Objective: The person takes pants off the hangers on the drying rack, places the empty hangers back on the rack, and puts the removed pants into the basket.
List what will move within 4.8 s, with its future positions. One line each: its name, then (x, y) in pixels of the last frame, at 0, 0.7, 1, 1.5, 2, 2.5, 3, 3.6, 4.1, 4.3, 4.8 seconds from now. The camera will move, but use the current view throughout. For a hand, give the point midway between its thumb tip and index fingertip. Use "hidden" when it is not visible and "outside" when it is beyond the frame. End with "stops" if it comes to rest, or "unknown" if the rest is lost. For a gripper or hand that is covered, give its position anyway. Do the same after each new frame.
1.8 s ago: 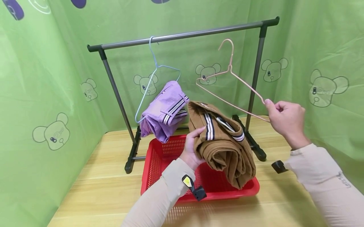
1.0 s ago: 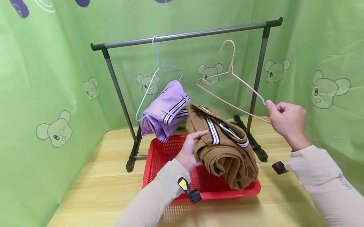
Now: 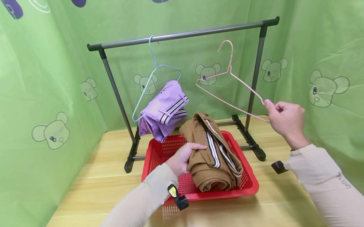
brown pants with striped waistband: (211, 153) (202, 156) (200, 157) (197, 158) (194, 159) (194, 159) (194, 159) (195, 162) stops
pink wire hanger: (229, 71) (230, 70) (231, 70) (230, 70) (228, 71) (230, 71) (229, 72) (228, 72) (228, 63) (228, 61) (232, 53)
left hand: (218, 148) (207, 154) (202, 156) (192, 157) (187, 161) (182, 159) (174, 155) (190, 149) (191, 151) (189, 152) (191, 155)
right hand: (274, 109) (274, 108) (276, 108) (275, 108) (274, 108) (274, 109) (274, 109) (273, 109) (272, 102) (269, 102) (271, 95)

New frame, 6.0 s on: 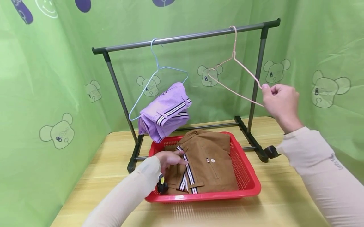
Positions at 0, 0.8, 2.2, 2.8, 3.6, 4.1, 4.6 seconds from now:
left hand: (196, 157) (190, 153) (173, 128) (146, 97) (144, 99) (151, 103) (152, 104)
right hand: (271, 91) (276, 96) (281, 117) (269, 130) (252, 141) (247, 143) (246, 144)

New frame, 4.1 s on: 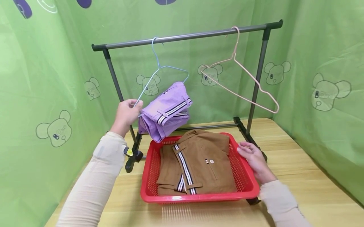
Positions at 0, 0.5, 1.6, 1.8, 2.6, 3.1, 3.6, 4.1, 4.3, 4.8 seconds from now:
light blue wire hanger: (159, 68) (160, 68) (161, 68) (161, 68) (162, 66) (162, 65) (161, 63) stops
left hand: (151, 102) (152, 103) (147, 100) (147, 100) (147, 99) (146, 99) (145, 97) stops

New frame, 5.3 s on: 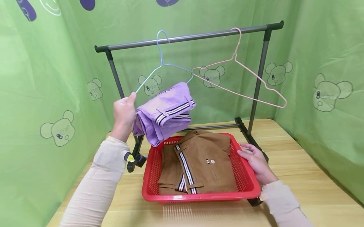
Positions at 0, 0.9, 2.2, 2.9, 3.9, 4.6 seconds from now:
light blue wire hanger: (163, 65) (163, 74) (163, 74) (166, 72) (168, 72) (171, 73)
purple pants with striped waistband: (164, 114) (165, 122) (164, 121) (167, 121) (170, 120) (172, 121)
left hand: (143, 100) (143, 109) (143, 109) (147, 109) (150, 109) (152, 111)
right hand: (246, 146) (248, 144) (242, 125) (220, 123) (200, 129) (192, 120)

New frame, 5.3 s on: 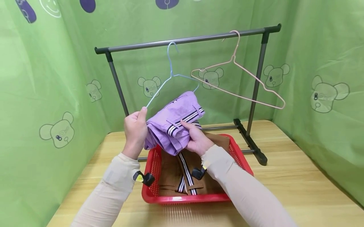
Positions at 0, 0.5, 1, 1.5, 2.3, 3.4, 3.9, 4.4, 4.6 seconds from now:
light blue wire hanger: (172, 77) (171, 78) (170, 78) (172, 81) (174, 83) (174, 83) stops
purple pants with striped waistband: (173, 123) (175, 123) (175, 121) (176, 123) (178, 123) (179, 119) (181, 117) stops
left hand: (153, 115) (153, 116) (153, 117) (155, 119) (157, 121) stops
right hand: (187, 121) (189, 120) (190, 116) (191, 115) (193, 113) (195, 108) (196, 107) stops

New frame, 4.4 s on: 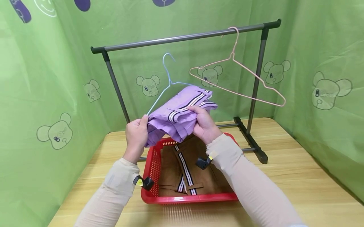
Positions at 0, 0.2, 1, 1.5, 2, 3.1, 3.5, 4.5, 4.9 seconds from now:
light blue wire hanger: (171, 84) (170, 84) (169, 85) (168, 85) (168, 87) (161, 89) (159, 88) (156, 86) (156, 84)
purple pants with striped waistband: (180, 115) (181, 115) (183, 114) (184, 113) (185, 114) (186, 115) (187, 117) (188, 123) (186, 125)
left hand: (155, 123) (155, 123) (154, 123) (155, 123) (154, 124) (150, 125) (149, 123) (144, 122) (144, 120)
right hand: (196, 105) (198, 105) (201, 103) (203, 102) (204, 104) (207, 104) (208, 106) (208, 110) (207, 112)

